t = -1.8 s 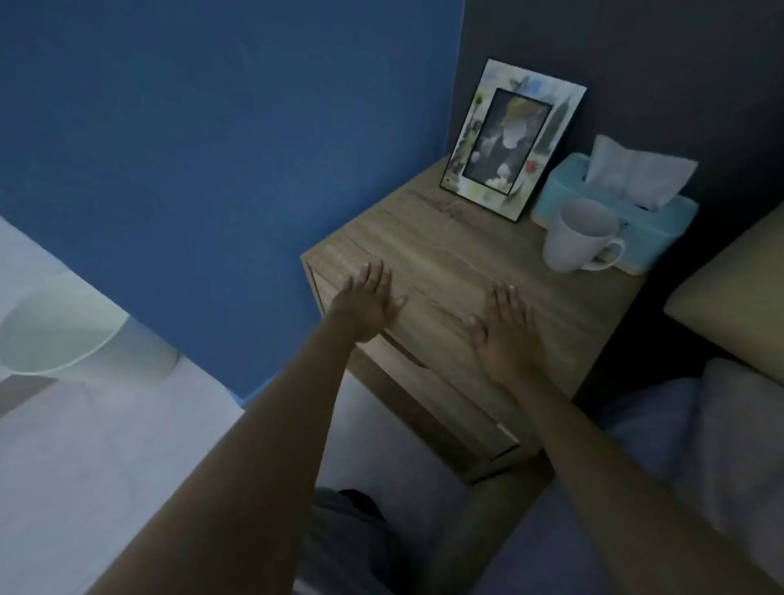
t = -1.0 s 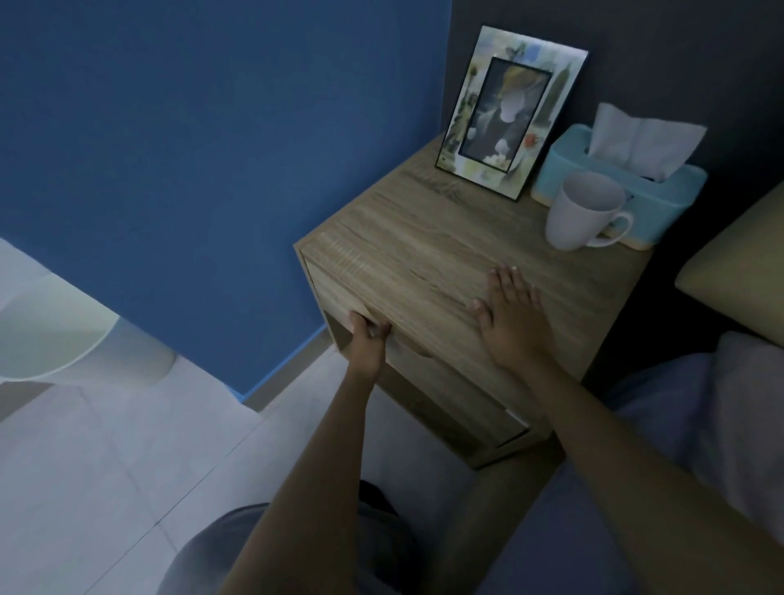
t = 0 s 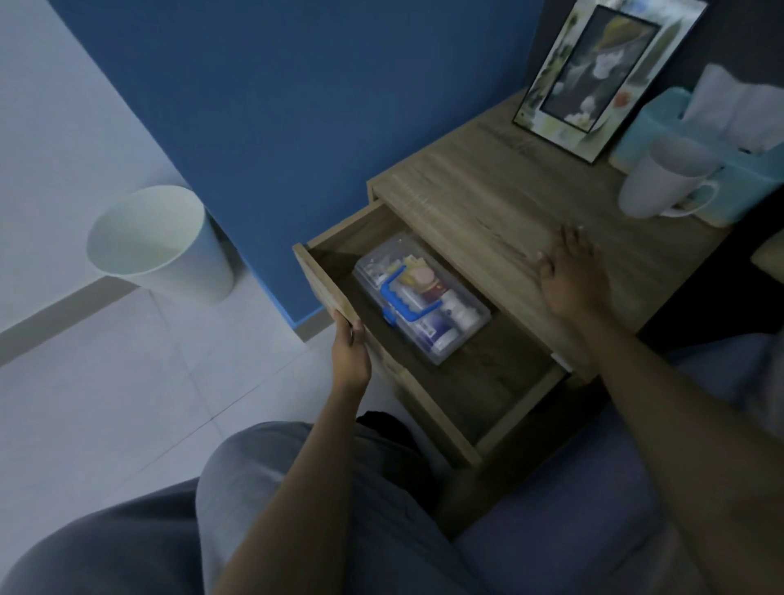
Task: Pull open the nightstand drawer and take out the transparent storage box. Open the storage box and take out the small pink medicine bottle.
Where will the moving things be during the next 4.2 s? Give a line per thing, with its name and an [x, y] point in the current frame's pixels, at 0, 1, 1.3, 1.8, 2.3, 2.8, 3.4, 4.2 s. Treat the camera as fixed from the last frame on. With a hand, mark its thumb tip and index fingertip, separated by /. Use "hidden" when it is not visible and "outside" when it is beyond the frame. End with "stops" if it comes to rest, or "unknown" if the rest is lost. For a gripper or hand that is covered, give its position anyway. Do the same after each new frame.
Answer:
wooden nightstand drawer: [382, 364] [374, 349] stops
transparent storage box with blue handle: [420, 298] [422, 294] [419, 294] [401, 266] [492, 171] [521, 166] [520, 160] [518, 153]
left hand: [355, 320]/[337, 304] [395, 237]/[384, 263] [392, 235]/[379, 259] [365, 177]/[352, 208] [430, 108]/[404, 155] [459, 118]/[433, 156] [512, 176]/[512, 224] [503, 199]/[510, 205]
right hand: [545, 251]/[564, 227] [462, 316]/[483, 314] [462, 318]/[474, 318] [462, 288]/[464, 285] [582, 147]/[548, 174] [583, 142]/[570, 158] [585, 143]/[566, 155] [587, 134]/[566, 143]

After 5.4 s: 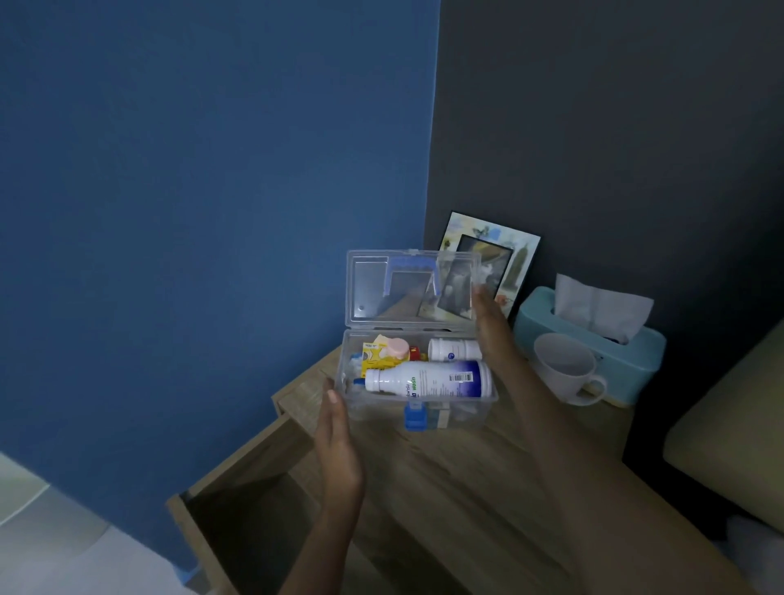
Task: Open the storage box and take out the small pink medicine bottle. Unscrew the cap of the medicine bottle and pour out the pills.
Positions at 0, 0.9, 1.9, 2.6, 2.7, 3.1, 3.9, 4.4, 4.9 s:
small pink bottle cap: [396, 347] [396, 347] [400, 324] [459, 479] [458, 484] [459, 498] [461, 515] [463, 508] [456, 511]
small clear pill bottle: hidden hidden hidden [469, 488] [467, 496] [466, 509] [470, 523] stops
left hand: [334, 392]/[330, 375] [371, 329]/[356, 318] [408, 324]/[397, 328] [460, 486]/[466, 469] [461, 495]/[470, 479] [455, 488]/[469, 507] [453, 500]/[467, 494] [470, 508]/[481, 502] [456, 500]/[474, 517]
right hand: [474, 286]/[474, 279] [492, 357]/[464, 371] [494, 345]/[493, 326] [472, 479]/[461, 448] [469, 487]/[463, 455] [469, 499]/[457, 470] [475, 509]/[462, 481] [479, 502]/[465, 475] [491, 501]/[461, 491]

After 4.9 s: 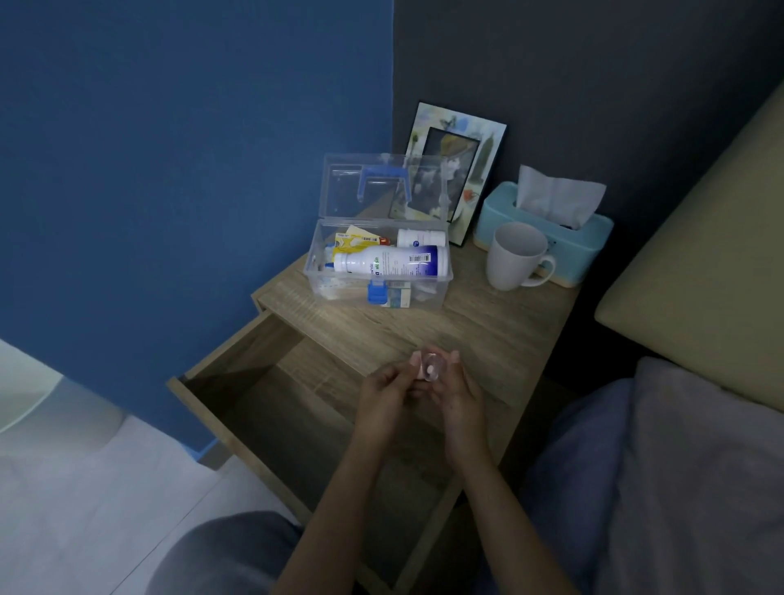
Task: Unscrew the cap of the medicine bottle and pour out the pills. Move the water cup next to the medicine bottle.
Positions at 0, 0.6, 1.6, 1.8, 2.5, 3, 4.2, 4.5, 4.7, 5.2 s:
small clear pill bottle: [432, 366] [441, 366] [459, 368] [458, 375] stops
white mug: [514, 255] [514, 255] [514, 255] [514, 255] [514, 255] [516, 254] [499, 309] [500, 318] [502, 321] [482, 302]
left hand: [419, 357]/[434, 369] [419, 368]/[428, 358] [423, 367]/[417, 341] [426, 372]/[419, 345] [427, 376]/[415, 335] [430, 378]/[407, 337] [426, 380]/[408, 339] [424, 379]/[406, 339] [425, 380]/[405, 339] [389, 334]/[356, 297]
right hand: [447, 354]/[423, 349] [449, 359]/[440, 346] [452, 367]/[463, 344] [449, 370]/[459, 346] [447, 372]/[460, 343] [561, 257]/[554, 263] [543, 314]/[528, 328] [544, 322]/[529, 337] [544, 326]/[529, 338] [554, 273]/[552, 268]

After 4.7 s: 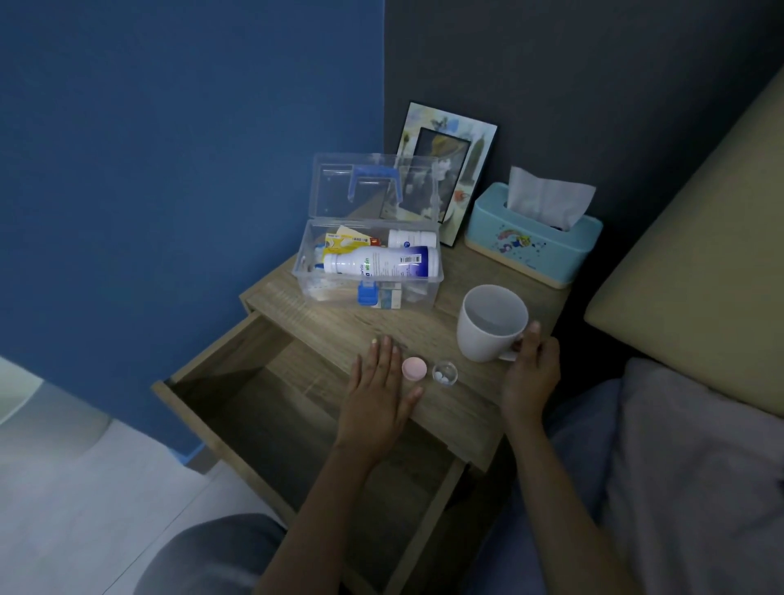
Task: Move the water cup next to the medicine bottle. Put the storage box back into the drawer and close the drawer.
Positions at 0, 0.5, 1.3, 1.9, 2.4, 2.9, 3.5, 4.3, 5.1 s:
left hand: [415, 382]/[396, 341] [379, 336]/[345, 299] [328, 245]/[295, 245] [295, 244]/[288, 236] [297, 249]/[308, 254] [305, 248]/[318, 268] [317, 254]/[290, 252] [365, 277]/[380, 301] [364, 269]/[388, 301]
right hand: [534, 327]/[519, 340] [544, 274]/[542, 270] [437, 164]/[426, 196] [436, 221]/[424, 222] [434, 242]/[435, 231] [434, 241]/[430, 234] [438, 247]/[423, 252] stops

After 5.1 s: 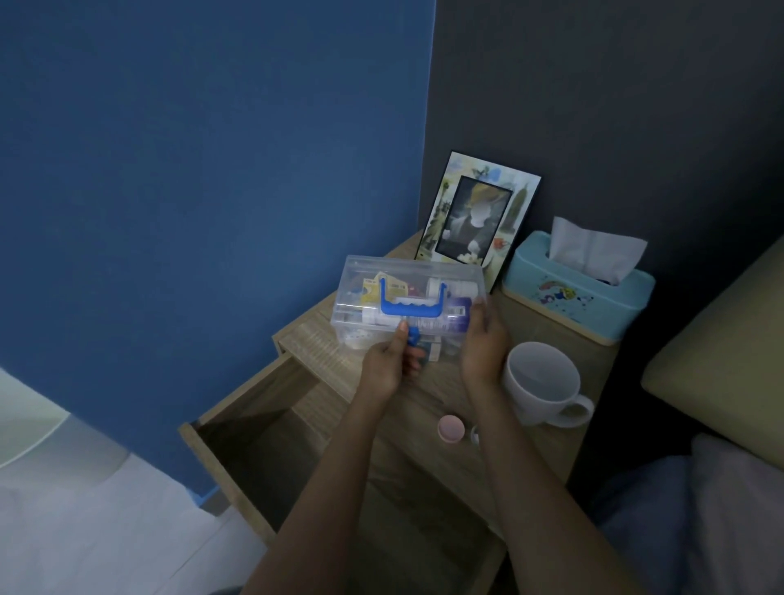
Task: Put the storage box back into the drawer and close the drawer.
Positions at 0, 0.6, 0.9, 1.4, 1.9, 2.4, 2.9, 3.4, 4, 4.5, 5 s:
wooden nightstand drawer: [274, 543] [274, 543] [274, 543] [274, 543] [274, 543] [274, 543] [274, 543] [274, 543] [274, 543] [312, 553] [362, 467]
transparent storage box with blue handle: [409, 308] [410, 307] [410, 307] [388, 316] [314, 387] [292, 489] [311, 474] [332, 466] [311, 494] stops
left hand: [403, 319]/[426, 352] [341, 250]/[356, 278] [355, 257]/[361, 283] [338, 265]/[342, 283] [275, 296]/[275, 322] [266, 379]/[262, 389] [294, 392]/[292, 416] [310, 393]/[306, 408] [254, 407]/[260, 399] [233, 426]/[214, 423] [283, 381]/[284, 377]
right hand: [480, 300]/[462, 303] [488, 274]/[477, 292] [477, 273]/[462, 295] [468, 284]/[448, 306] [431, 350]/[407, 370] [400, 473]/[388, 469] [378, 487]/[384, 482] [387, 483]/[399, 479] [380, 455]/[364, 430] [382, 408]/[392, 377] [392, 415]/[393, 374]

